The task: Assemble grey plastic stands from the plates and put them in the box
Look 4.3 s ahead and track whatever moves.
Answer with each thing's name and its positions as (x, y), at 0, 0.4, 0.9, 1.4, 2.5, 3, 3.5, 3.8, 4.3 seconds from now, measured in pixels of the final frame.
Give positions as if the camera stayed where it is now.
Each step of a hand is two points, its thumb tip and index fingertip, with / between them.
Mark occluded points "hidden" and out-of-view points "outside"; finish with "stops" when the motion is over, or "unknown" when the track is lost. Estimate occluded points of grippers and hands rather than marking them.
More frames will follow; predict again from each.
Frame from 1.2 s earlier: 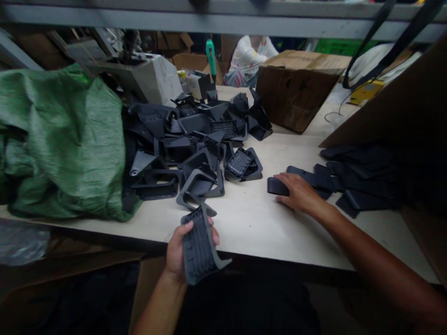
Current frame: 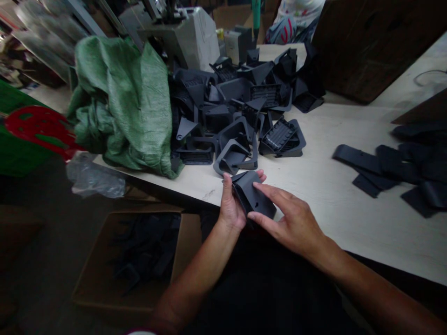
grey ribbed plastic stand base: (241, 194) (240, 195) (238, 192) (236, 188) (241, 201) (244, 205) (236, 200) (243, 197) (244, 196)
grey plastic plate with keyhole: (255, 195) (253, 195) (250, 192) (252, 201) (250, 211) (249, 215) (253, 214) (263, 212) (271, 205)
left hand: (224, 171)/(257, 173) (228, 171)/(257, 175) (228, 170)/(255, 175) (236, 182)/(252, 173) (235, 164)/(237, 178) (243, 165)/(242, 183) unknown
right hand: (253, 214)/(254, 184) (247, 212)/(252, 185) (246, 211)/(248, 185) (251, 199)/(256, 182) (243, 222)/(250, 211) (252, 221)/(253, 214) (264, 210)/(261, 209) (273, 200)/(271, 208) (266, 182)/(275, 201)

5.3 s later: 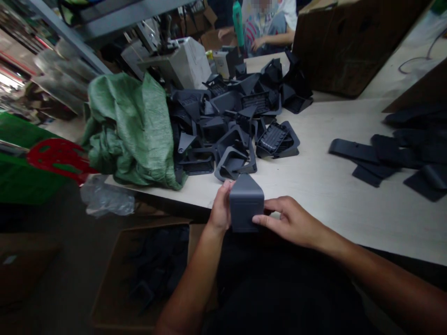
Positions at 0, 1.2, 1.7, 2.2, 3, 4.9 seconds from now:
grey ribbed plastic stand base: (245, 185) (246, 204) (249, 210) (251, 217) hidden hidden
grey plastic plate with keyhole: (247, 210) (254, 214) (267, 219) (271, 229) hidden hidden
grey ribbed plastic stand base: (273, 138) (273, 138) (273, 138) (273, 138) (273, 138) (346, 134)
left hand: (230, 180)/(246, 185) (242, 191)/(247, 191) (245, 192)/(251, 195) (240, 213)/(247, 212) (184, 274)/(191, 270) (209, 276)/(207, 269)
right hand: (253, 219)/(254, 221) (260, 216)/(252, 218) (274, 209)/(277, 224) (271, 220)/(271, 226) (276, 215)/(277, 215) (351, 144)/(354, 144)

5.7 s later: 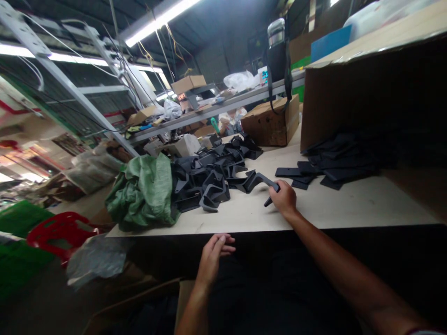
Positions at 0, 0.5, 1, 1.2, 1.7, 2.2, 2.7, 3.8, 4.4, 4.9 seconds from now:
grey ribbed plastic stand base: (265, 183) (228, 222) (211, 248) (216, 245) (214, 249) (223, 243) (226, 235) (220, 228) (218, 221) (219, 231)
grey plastic plate with keyhole: hidden hidden hidden hidden (301, 165) (273, 195) (265, 197) (228, 227) (228, 230) (228, 234)
left hand: (226, 235)/(229, 237) (221, 208)/(230, 206) (212, 235)/(220, 237) (217, 238)/(227, 242) (201, 232)/(227, 239) (202, 228)/(224, 224) (207, 222)/(228, 217) (213, 217)/(231, 216) (212, 215)/(228, 208) (215, 216)/(219, 221)
right hand: (272, 187)/(270, 186) (240, 231)/(239, 219) (300, 167)/(301, 167) (306, 163)/(303, 162) (304, 168)/(302, 164) (285, 192)/(288, 192) (266, 205)/(265, 195) (226, 242)/(225, 224) (223, 221)/(225, 223) (224, 242)/(225, 231)

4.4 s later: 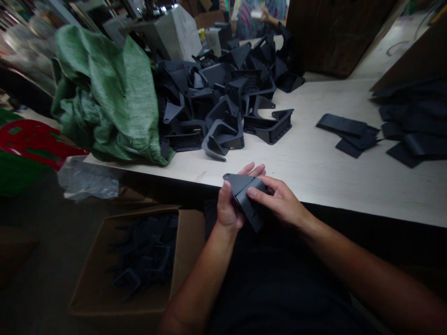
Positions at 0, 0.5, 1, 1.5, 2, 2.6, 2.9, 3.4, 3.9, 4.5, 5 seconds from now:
grey ribbed plastic stand base: (237, 186) (236, 201) (236, 201) (238, 192) (238, 199) (217, 181) (243, 164) (236, 196) (224, 197) (233, 208) (222, 226)
grey plastic plate with keyhole: (251, 202) (249, 208) (248, 209) (262, 205) (265, 206) (234, 173) (241, 191) (246, 205) (237, 214) (243, 216) (242, 233)
left hand: (228, 175)/(251, 165) (231, 176)/(236, 184) (226, 168)/(233, 178) (227, 165)/(230, 169) (242, 175)/(239, 195) (219, 177)/(221, 178) (211, 180)/(225, 186) (237, 185)/(240, 185) (223, 184)/(227, 185) (227, 195)/(232, 194) (221, 198)/(229, 201)
right hand: (247, 190)/(245, 189) (244, 219)/(245, 200) (253, 210)/(251, 205) (270, 191)/(267, 203) (257, 183)/(274, 203) (251, 183)/(246, 190) (246, 197)/(241, 201) (249, 210)/(242, 210) (248, 213)/(242, 209) (242, 229)/(233, 207) (252, 228)/(249, 235)

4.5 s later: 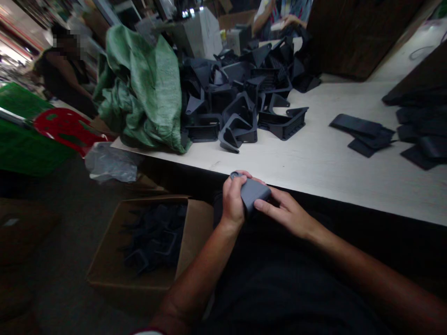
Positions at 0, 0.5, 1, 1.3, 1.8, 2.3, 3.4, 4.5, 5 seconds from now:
grey ribbed plastic stand base: (247, 188) (236, 204) (245, 223) (237, 225) (290, 220) (318, 245) (225, 209) hidden hidden
grey plastic plate with keyhole: (256, 195) (254, 211) (272, 231) (258, 214) (298, 238) (327, 265) (243, 221) hidden hidden
left hand: (243, 176)/(247, 176) (236, 182)/(243, 185) (245, 206)/(249, 212) (234, 218)/(228, 223) (258, 224)/(273, 217) (318, 222)/(312, 212) (219, 201)/(225, 203) (189, 221)/(192, 220) (182, 169)/(187, 175)
right hand: (255, 203)/(246, 189) (264, 204)/(260, 214) (269, 218)/(270, 219) (301, 201)/(292, 197) (327, 263)/(295, 235) (364, 303)/(316, 256) (251, 208)/(242, 205) (254, 167)/(255, 172) (258, 127)/(256, 121)

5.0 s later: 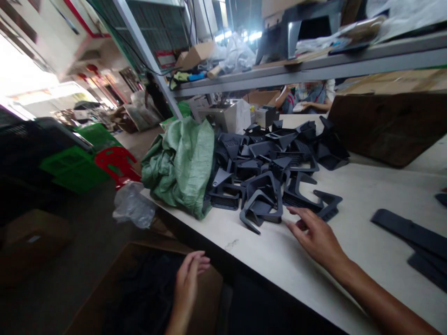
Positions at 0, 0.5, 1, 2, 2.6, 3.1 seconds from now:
grey ribbed plastic stand base: (326, 207) (326, 207) (321, 216) (323, 251) (270, 250) (272, 255)
grey plastic plate with keyhole: (409, 231) (409, 231) (409, 231) (395, 235) (363, 250) (359, 258)
left hand: (201, 254)/(203, 255) (245, 209)/(247, 214) (256, 225)/(258, 229) (325, 260)/(330, 259) (270, 229)/(288, 223) (250, 223)/(288, 229)
right hand: (289, 222)/(286, 210) (285, 236)/(276, 218) (329, 227)/(322, 214) (425, 250)/(412, 232) (395, 279)/(369, 242) (359, 277)/(353, 248)

